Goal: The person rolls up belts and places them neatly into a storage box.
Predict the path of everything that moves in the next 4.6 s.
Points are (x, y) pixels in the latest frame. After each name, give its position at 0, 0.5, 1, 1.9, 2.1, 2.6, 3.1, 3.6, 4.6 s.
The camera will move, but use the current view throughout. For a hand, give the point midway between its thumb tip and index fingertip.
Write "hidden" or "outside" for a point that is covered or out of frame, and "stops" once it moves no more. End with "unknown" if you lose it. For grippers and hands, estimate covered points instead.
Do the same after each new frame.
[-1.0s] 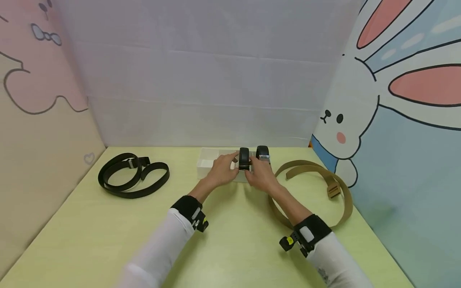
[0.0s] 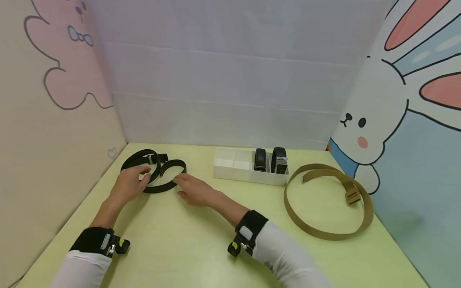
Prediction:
black belt with clip buckle: (153, 171) (157, 175) (181, 194) (230, 211) (229, 212) (228, 212) (230, 215) (225, 217) (223, 211)
left hand: (150, 173) (155, 186) (181, 206) (225, 225) (222, 199) (228, 184) (229, 188) (193, 184) (196, 180)
right hand: (176, 187) (175, 192) (207, 205) (256, 222) (256, 220) (246, 189) (246, 191) (260, 195) (262, 196)

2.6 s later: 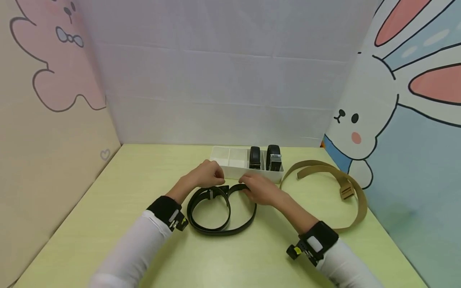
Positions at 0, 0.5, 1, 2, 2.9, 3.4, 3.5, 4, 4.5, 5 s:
black belt with clip buckle: (222, 210) (224, 213) (219, 216) (217, 210) (197, 209) (179, 216) (177, 216) (176, 213) (186, 211) (198, 213)
left hand: (223, 183) (224, 187) (188, 184) (191, 180) (150, 181) (131, 185) (132, 185) (131, 185) (140, 189) (157, 187)
right hand: (241, 188) (241, 190) (255, 193) stops

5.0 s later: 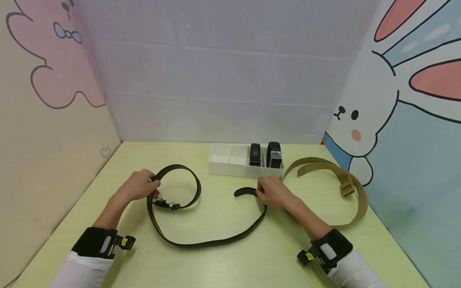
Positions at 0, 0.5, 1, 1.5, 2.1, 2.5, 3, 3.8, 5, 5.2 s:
black belt with clip buckle: (199, 210) (193, 208) (194, 213) (199, 215) (198, 214) (195, 214) (188, 204) (186, 202) (198, 205) (197, 207)
left hand: (157, 185) (149, 185) (149, 187) (213, 195) (221, 204) (220, 205) (220, 207) (228, 208) (178, 207) (190, 207)
right hand: (257, 192) (257, 191) (256, 192) (242, 192) (241, 194) (241, 215) (234, 216) (231, 209) (236, 216) (231, 224)

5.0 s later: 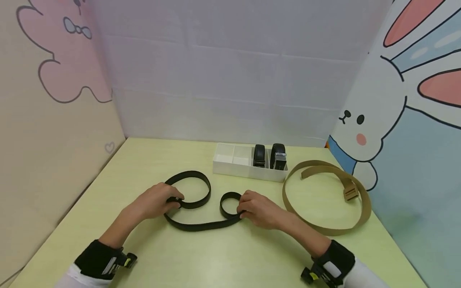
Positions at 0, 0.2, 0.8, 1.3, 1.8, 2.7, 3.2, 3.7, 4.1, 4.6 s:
black belt with clip buckle: (202, 204) (201, 205) (205, 206) (204, 206) (202, 198) (209, 191) (205, 203) (208, 199) (218, 199) (217, 199)
left hand: (182, 205) (194, 205) (233, 201) (222, 206) (218, 232) (201, 215) (215, 206) (217, 206) (224, 209) (225, 212)
right hand: (239, 216) (235, 223) (228, 229) (228, 228) (227, 221) (248, 216) (217, 234) (230, 213) (223, 226) (231, 209)

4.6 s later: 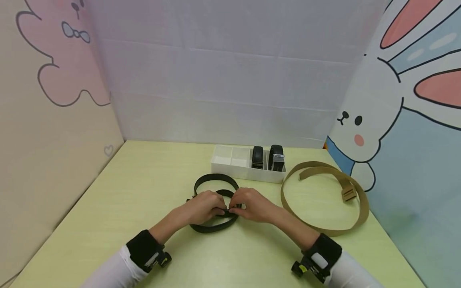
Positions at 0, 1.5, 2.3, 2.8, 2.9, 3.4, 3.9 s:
black belt with clip buckle: (215, 201) (224, 205) (226, 207) (226, 209) (225, 209) (221, 209) (229, 207)
left hand: (223, 214) (198, 217) (182, 191) (186, 191) (186, 192) (193, 195) (221, 186)
right hand: (229, 211) (245, 213) (246, 221) (245, 224) (244, 225) (242, 227) (238, 228)

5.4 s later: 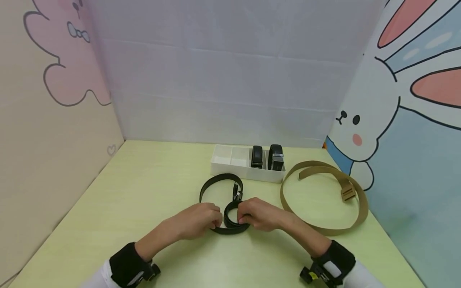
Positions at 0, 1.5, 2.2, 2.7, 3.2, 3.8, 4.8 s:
left hand: (214, 227) (223, 228) (219, 224) (211, 209) (217, 208) (218, 209) (227, 216)
right hand: (239, 223) (228, 227) (252, 204) (245, 226) (222, 237) (240, 201) (229, 224)

